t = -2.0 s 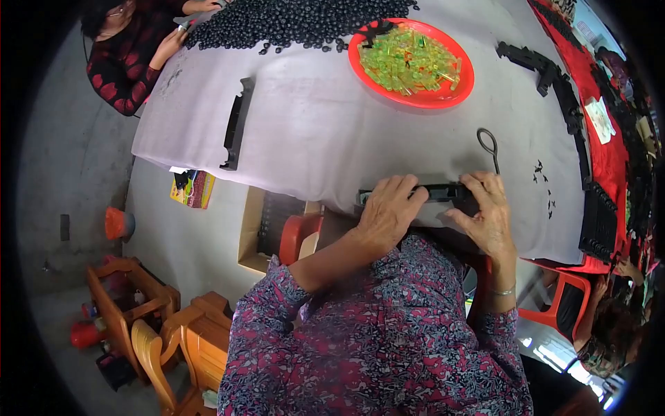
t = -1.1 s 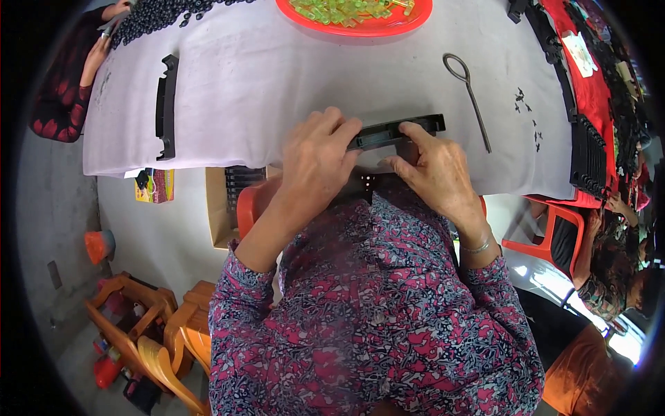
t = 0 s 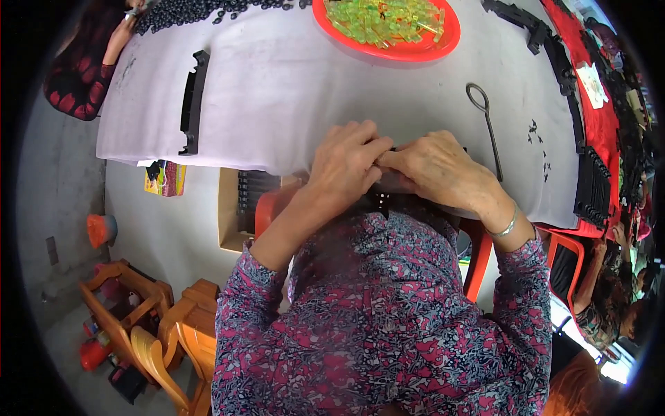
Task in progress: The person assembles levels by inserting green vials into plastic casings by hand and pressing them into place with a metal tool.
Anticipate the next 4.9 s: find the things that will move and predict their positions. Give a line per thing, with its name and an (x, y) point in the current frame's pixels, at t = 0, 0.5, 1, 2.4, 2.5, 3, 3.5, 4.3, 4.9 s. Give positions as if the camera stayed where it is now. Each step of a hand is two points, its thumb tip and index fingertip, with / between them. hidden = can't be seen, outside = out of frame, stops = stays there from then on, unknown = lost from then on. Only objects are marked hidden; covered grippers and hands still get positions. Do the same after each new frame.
black plastic level casing: (393, 158) (381, 155) (210, 90) (194, 103) stops
black plastic level casing: (537, 38) (537, 38) (537, 38) (537, 38) (537, 38) (535, 36) (536, 60) (393, 124) (406, 135)
left hand: (375, 165)/(386, 143) (373, 163)/(384, 138) (221, 111)/(199, 102) (303, 99)/(301, 83) (303, 101)/(301, 85) (299, 108)/(299, 94) (304, 105)/(303, 90) (364, 127)/(358, 88) (366, 141)/(370, 118)
right hand: (398, 176)/(403, 174) (389, 168)/(395, 163) (406, 160)/(402, 150) (509, 73)/(511, 71) (523, 63)/(527, 65) (523, 44)/(532, 53) (540, 69)/(536, 74) (453, 156)/(452, 148) (445, 152)/(452, 129)

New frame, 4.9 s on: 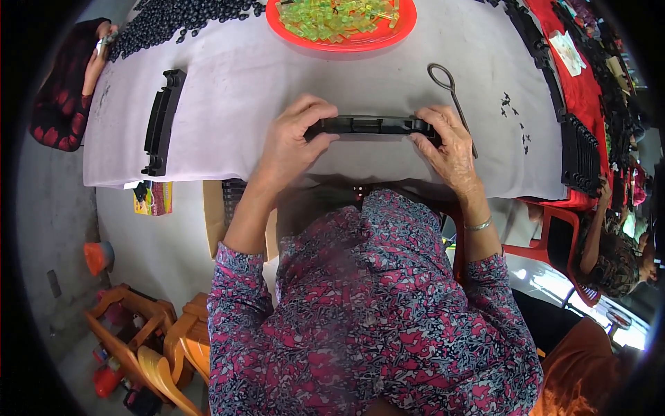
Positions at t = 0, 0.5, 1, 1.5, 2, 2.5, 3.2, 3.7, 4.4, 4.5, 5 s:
black plastic level casing: (369, 125) (369, 124) (371, 125) (369, 125) (365, 126) (362, 119) (366, 121) (384, 130) (378, 131) stops
left hand: (332, 137)/(332, 113) (332, 135)/(333, 111) (332, 134)/(334, 107) (332, 135)/(335, 106) (333, 124)/(342, 92) (338, 115)/(347, 80) (328, 111)/(342, 82) (348, 146)/(343, 121) (349, 149)/(349, 120) stops
right hand: (415, 138)/(419, 113) (413, 137)/(419, 114) (415, 138)/(423, 118) (410, 144)/(419, 122) (391, 163)/(401, 140) (376, 164)/(391, 143) (390, 161)/(401, 142) (426, 145)/(428, 123) (368, 25)/(374, 20) (366, 26)/(374, 22) (393, 59)/(386, 52)

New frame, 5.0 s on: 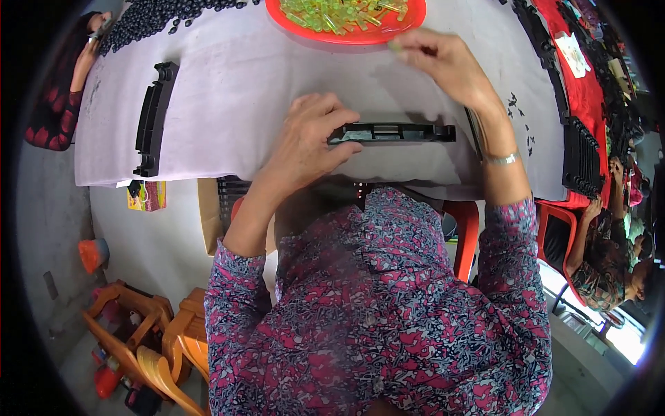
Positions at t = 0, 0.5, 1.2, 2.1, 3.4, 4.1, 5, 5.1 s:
metal rod tool with loop handle: (473, 130) (473, 130) (473, 130) (473, 130) (473, 130) (466, 101) (502, 90) (504, 91)
green level vial: (396, 47) (392, 128) (380, 127) (386, 128) hidden (386, 124) stops
left hand: (355, 147)/(353, 117) (361, 140)/(369, 106) (361, 138)/(377, 111) (375, 131)/(382, 119) (354, 143)/(361, 113) stops
right hand: (402, 54)/(393, 46) (415, 132)/(407, 123) (402, 135)/(395, 126) (405, 139)/(405, 119) (380, 155)/(376, 135) (471, 88)/(477, 78) (514, 82)/(505, 82) (526, 72)/(510, 85)

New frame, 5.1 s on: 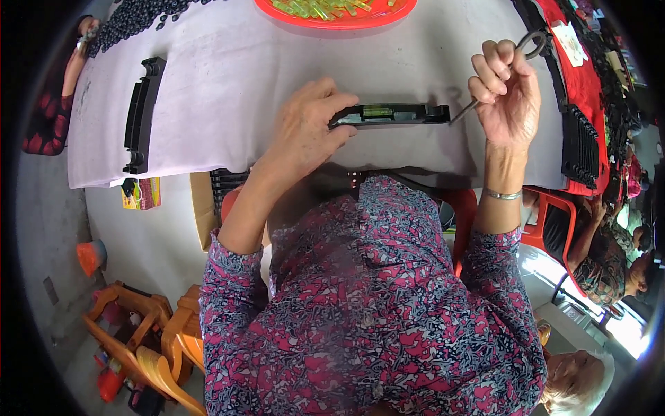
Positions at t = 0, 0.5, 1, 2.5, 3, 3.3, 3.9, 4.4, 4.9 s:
metal rod tool with loop handle: (501, 75) (450, 67) (440, 80) (488, 54) (480, 65) (470, 59) hidden hidden hidden
left hand: (348, 129)/(350, 101) (350, 131)/(352, 101) (350, 130)/(351, 100) (349, 130)/(351, 100) (347, 132)/(351, 102) (349, 134)/(354, 101) (351, 138)/(363, 107) (355, 141)/(369, 109) (361, 140)/(366, 104)
right hand: (523, 54)/(507, 67) (506, 38)/(458, 79) (481, 47)/(446, 84) (516, 18)/(500, 45) (472, 43)/(473, 46) (466, 35)/(478, 30) outside outside outside

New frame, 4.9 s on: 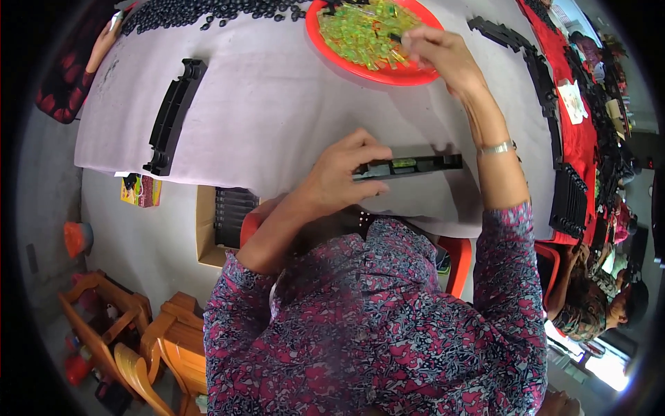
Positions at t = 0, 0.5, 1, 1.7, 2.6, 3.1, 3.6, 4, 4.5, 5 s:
small black plastic clip: (397, 38) (398, 145) (405, 151) (402, 165) (402, 165) (402, 167) hidden hidden hidden hidden
left hand: (379, 184)/(391, 154) (389, 148)/(393, 138) (391, 152)/(393, 146) (381, 182)/(386, 159) (375, 183)/(392, 169) (369, 185)/(391, 173) (370, 183)/(388, 170) (367, 184)/(382, 174) (366, 183)/(384, 173) (359, 184)/(381, 172)
right hand: (407, 42)/(400, 40) (404, 147)/(398, 147) (414, 147)/(415, 156) (414, 163)/(423, 177) (418, 160)/(422, 171) (416, 164)/(419, 170) (401, 186)/(401, 173) (403, 187)/(401, 177) (409, 187)/(404, 179) (407, 189)/(405, 183)

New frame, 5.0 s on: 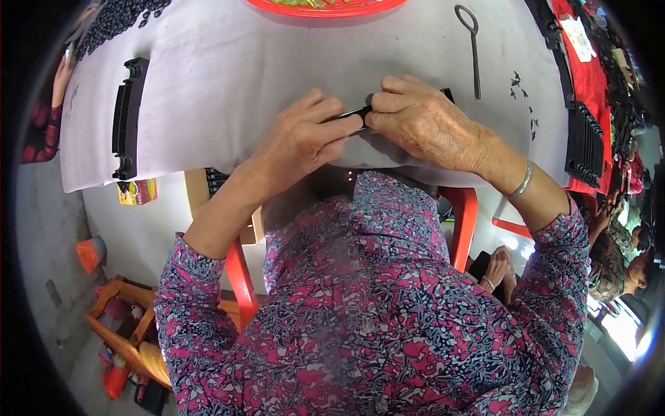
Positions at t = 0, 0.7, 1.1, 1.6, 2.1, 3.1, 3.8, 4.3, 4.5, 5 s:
black plastic level casing: (368, 115) (382, 114) (386, 114) (383, 114) (380, 123) stops
metal rod tool with loop handle: (474, 46) (474, 46) (474, 46) (473, 47) (474, 48) (484, 49) (470, 85) (454, 102) (450, 100) (471, 98)
left hand: (334, 139)/(356, 122) (367, 135)/(380, 117) (367, 133)/(379, 119) (367, 131)/(382, 116) (366, 140)/(379, 127) (365, 137)/(381, 121) (369, 138)/(381, 120) stops
right hand: (390, 136)/(386, 130) (407, 132)/(410, 110) (399, 134)/(403, 112) (477, 56)/(481, 49) (467, 40)/(475, 40) (474, 43)/(470, 45) (501, 48)/(477, 98) (465, 64)/(457, 107) (457, 61)/(452, 105) (501, 68)/(472, 103)

